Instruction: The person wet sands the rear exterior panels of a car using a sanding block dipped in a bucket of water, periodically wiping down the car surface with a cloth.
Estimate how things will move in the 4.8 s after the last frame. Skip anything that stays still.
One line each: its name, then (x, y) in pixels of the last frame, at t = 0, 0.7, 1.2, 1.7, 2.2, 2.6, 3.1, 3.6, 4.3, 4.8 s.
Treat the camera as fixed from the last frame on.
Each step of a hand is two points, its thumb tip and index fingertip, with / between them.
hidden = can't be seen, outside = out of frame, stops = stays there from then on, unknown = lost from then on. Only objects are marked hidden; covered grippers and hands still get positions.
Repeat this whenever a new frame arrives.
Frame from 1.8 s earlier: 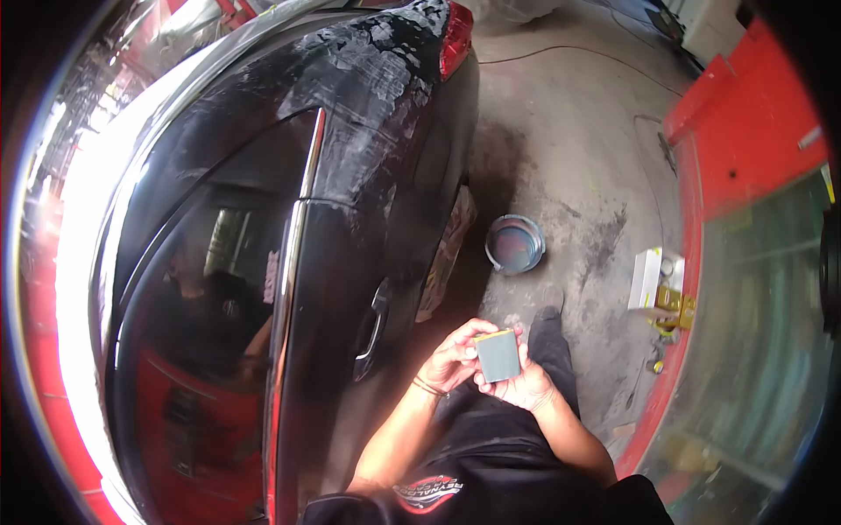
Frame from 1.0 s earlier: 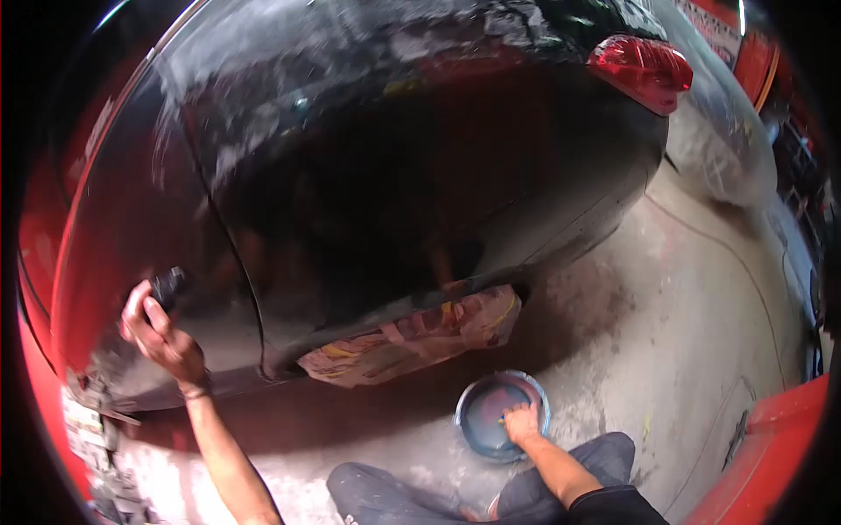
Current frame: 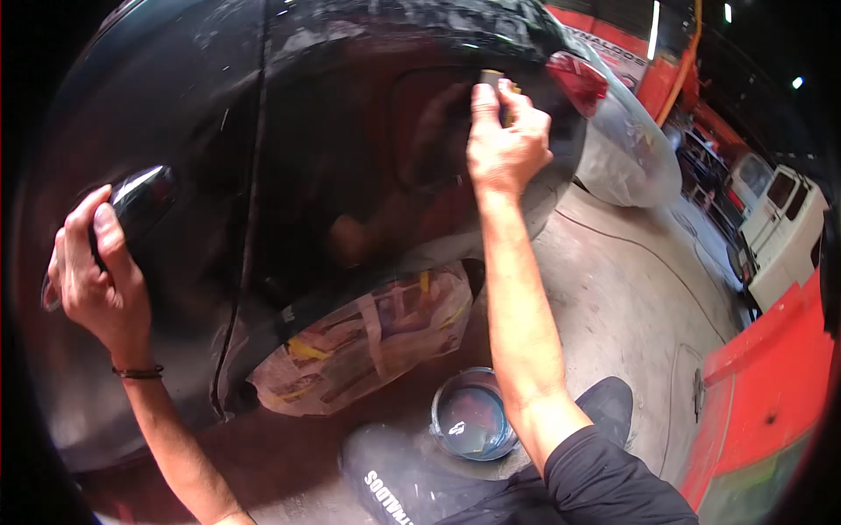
blue sanding block wrapped in grey sandpaper: (497, 94) (463, 303) (470, 286) (343, 97) (300, 183) (288, 136) (458, 91) (426, 110) (428, 124) (468, 159)
left hand: (95, 208)/(101, 190) (340, 251)/(336, 196) (202, 147)/(196, 87) (146, 144)/(121, 164) (142, 143)/(119, 166) (138, 150)/(116, 168) (136, 150)/(115, 159) (131, 159)/(116, 161) (125, 157)/(108, 153) (132, 158)/(108, 154)
right hand: (476, 92)/(492, 88) (451, 323)/(460, 297) (459, 309)/(467, 282) (313, 115)/(341, 78) (269, 206)/(286, 167) (258, 157)/(278, 119) (436, 88)/(466, 79) (398, 123)/(415, 100) (400, 134)/(411, 112) (465, 180)/(450, 165)

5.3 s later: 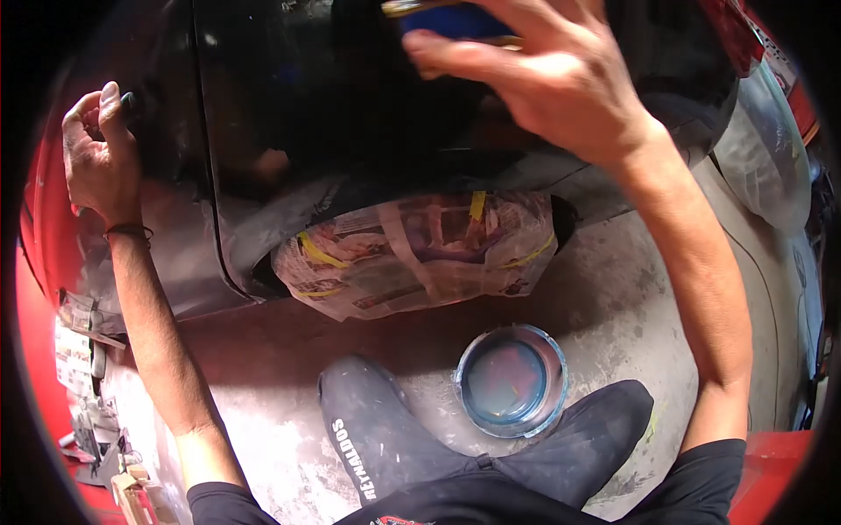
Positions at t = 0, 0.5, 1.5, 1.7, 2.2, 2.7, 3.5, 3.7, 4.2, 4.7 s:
blue sanding block wrapped in grey sandpaper: (449, 22) outside (629, 8) (507, 311) (530, 270) (573, 19) (533, 29) (586, 29) (622, 46) (602, 98)
left hand: (115, 86)/(104, 97) (110, 85)/(100, 101) (97, 139)/(96, 118) (440, 342)/(438, 261) (539, 292)/(483, 242) (557, 56)/(598, 17) (525, 62)/(554, 34) (572, 56)/(606, 38) (604, 72)/(638, 52) (590, 126)/(609, 120)
right hand: (461, 64)/(432, 51) outside (630, 34)/(635, 12) (551, 306)/(511, 292) (516, 318)/(505, 331) (497, 339)/(490, 333) (518, 332)/(509, 325) (518, 334)/(509, 326) (527, 331)/(517, 323) (543, 324)/(533, 315)

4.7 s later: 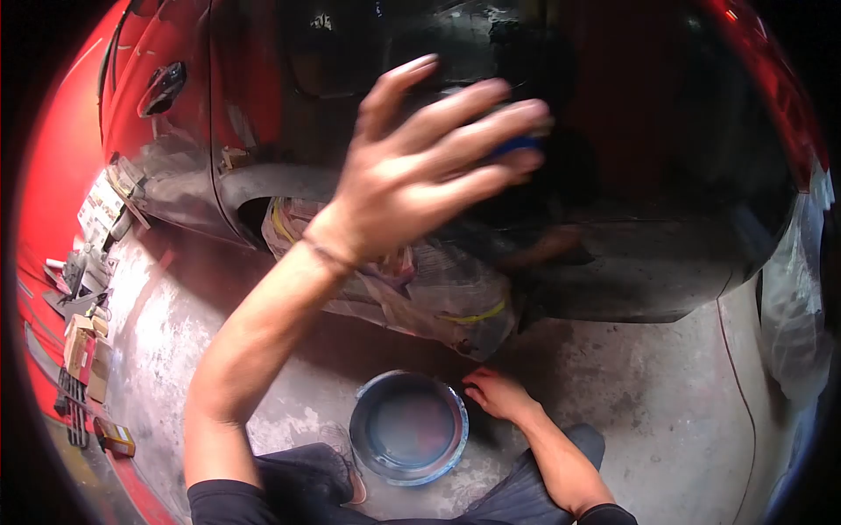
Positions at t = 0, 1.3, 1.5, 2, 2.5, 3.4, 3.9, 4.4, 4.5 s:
blue sanding block wrapped in grey sandpaper: (515, 140) (513, 167) (430, 172) (517, 210) (502, 213) (564, 188) (557, 141) (703, 33) (737, 69)
left hand: (495, 174)/(513, 167) (476, 176)/(521, 175) (409, 183)/(444, 185) (502, 222)/(533, 226) (477, 222)/(519, 225) (555, 209)/(576, 206) (549, 163)/(579, 150) (696, 53)/(718, 44) (726, 88)/(748, 82)

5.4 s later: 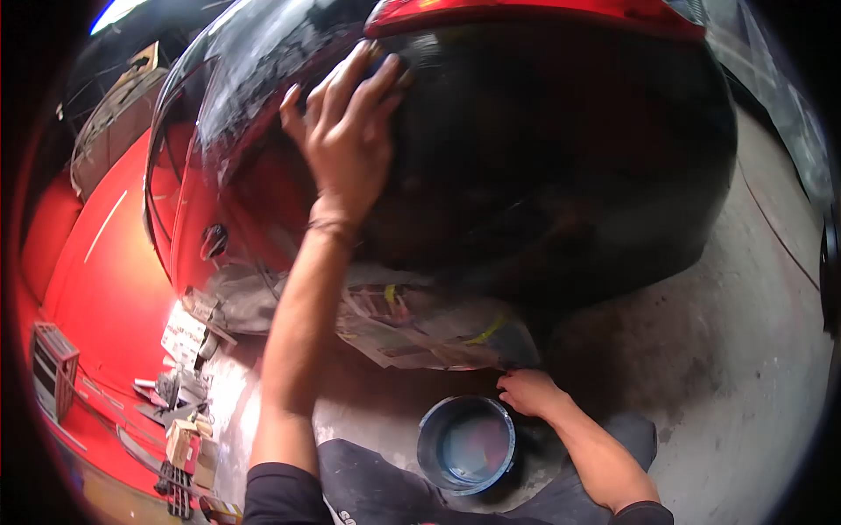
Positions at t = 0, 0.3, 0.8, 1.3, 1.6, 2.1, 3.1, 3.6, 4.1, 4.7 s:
blue sanding block wrapped in grey sandpaper: (382, 68) (550, 60) (530, 48) (618, 57) (575, 143) (548, 146) (587, 109) (584, 147) (520, 178) (356, 230)
left hand: (387, 96)/(394, 66) (513, 73)/(562, 64) (507, 69)/(545, 56) (595, 73)/(623, 64) (558, 152)/(592, 145) (558, 167)/(576, 150) (558, 130)/(593, 123) (558, 169)/(578, 159) (507, 201)/(524, 190) (361, 245)/(358, 225)
right hand: (502, 397)/(502, 388) (505, 394)/(507, 389) (503, 395)/(504, 388) (504, 390)/(508, 384) (501, 389)/(505, 386) (504, 385)/(504, 379) (503, 392)/(507, 387) (501, 392)/(506, 387) (501, 391)/(502, 382) (476, 400)/(472, 394)

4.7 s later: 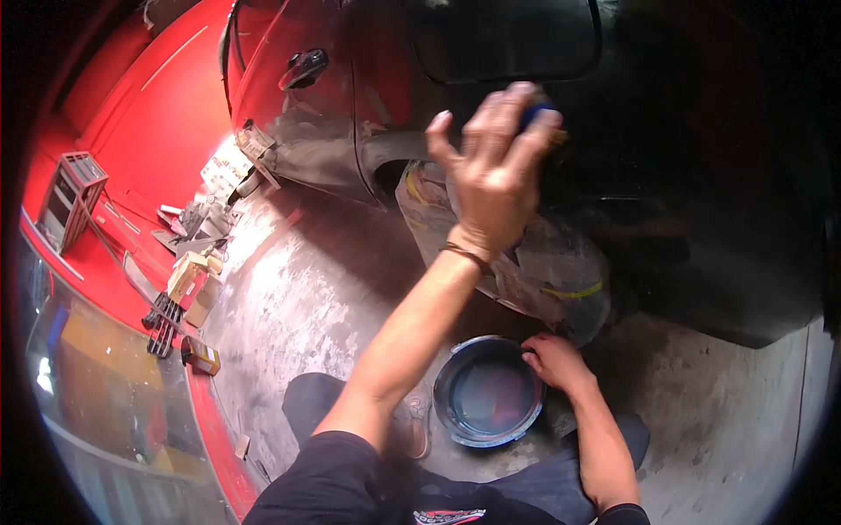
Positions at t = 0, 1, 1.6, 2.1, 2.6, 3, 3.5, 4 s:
blue sanding block wrapped in grey sandpaper: (539, 121) (415, 296) (398, 294) (423, 303) (467, 358) (487, 388) (441, 257) outside
left hand: (535, 141)/(546, 117) (421, 297)/(419, 280) (399, 296)/(400, 282) (408, 294)/(419, 277) (453, 348)/(477, 338) (467, 356)/(477, 343) (408, 338)/(414, 323) (353, 515)/(346, 503)
right hand: (528, 357)/(526, 348) (543, 207)/(597, 154) (373, 168)/(379, 122) (463, 297)/(445, 298) (490, 348)/(460, 337) (474, 393)/(493, 382) (436, 289)/(433, 244) outside

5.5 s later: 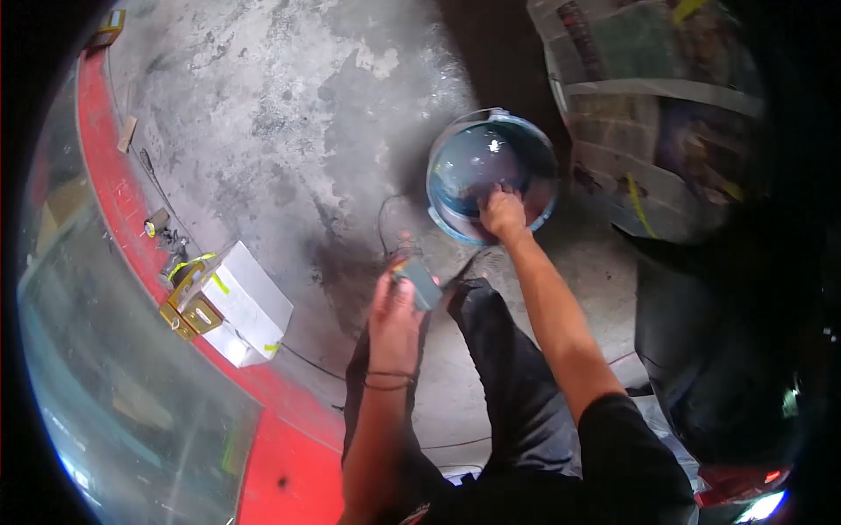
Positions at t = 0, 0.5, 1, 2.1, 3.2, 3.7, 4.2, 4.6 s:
blue sanding block wrapped in grey sandpaper: (417, 283) (432, 214) (539, 183) hidden (376, 405) hidden hidden hidden
pinkish-red cloth: (497, 188) (528, 258) (526, 240) hidden hidden (753, 504) hidden hidden
left hand: (405, 281)/(408, 258) (440, 206)/(432, 201) (552, 192)/(525, 139) (372, 427)/(335, 382) (392, 409)/(378, 380) (459, 460)/(448, 447) (453, 465)/(443, 455) (461, 481)/(453, 475)
right hand: (479, 198)/(492, 193) (581, 292)/(575, 292) (556, 190)/(514, 194) unknown

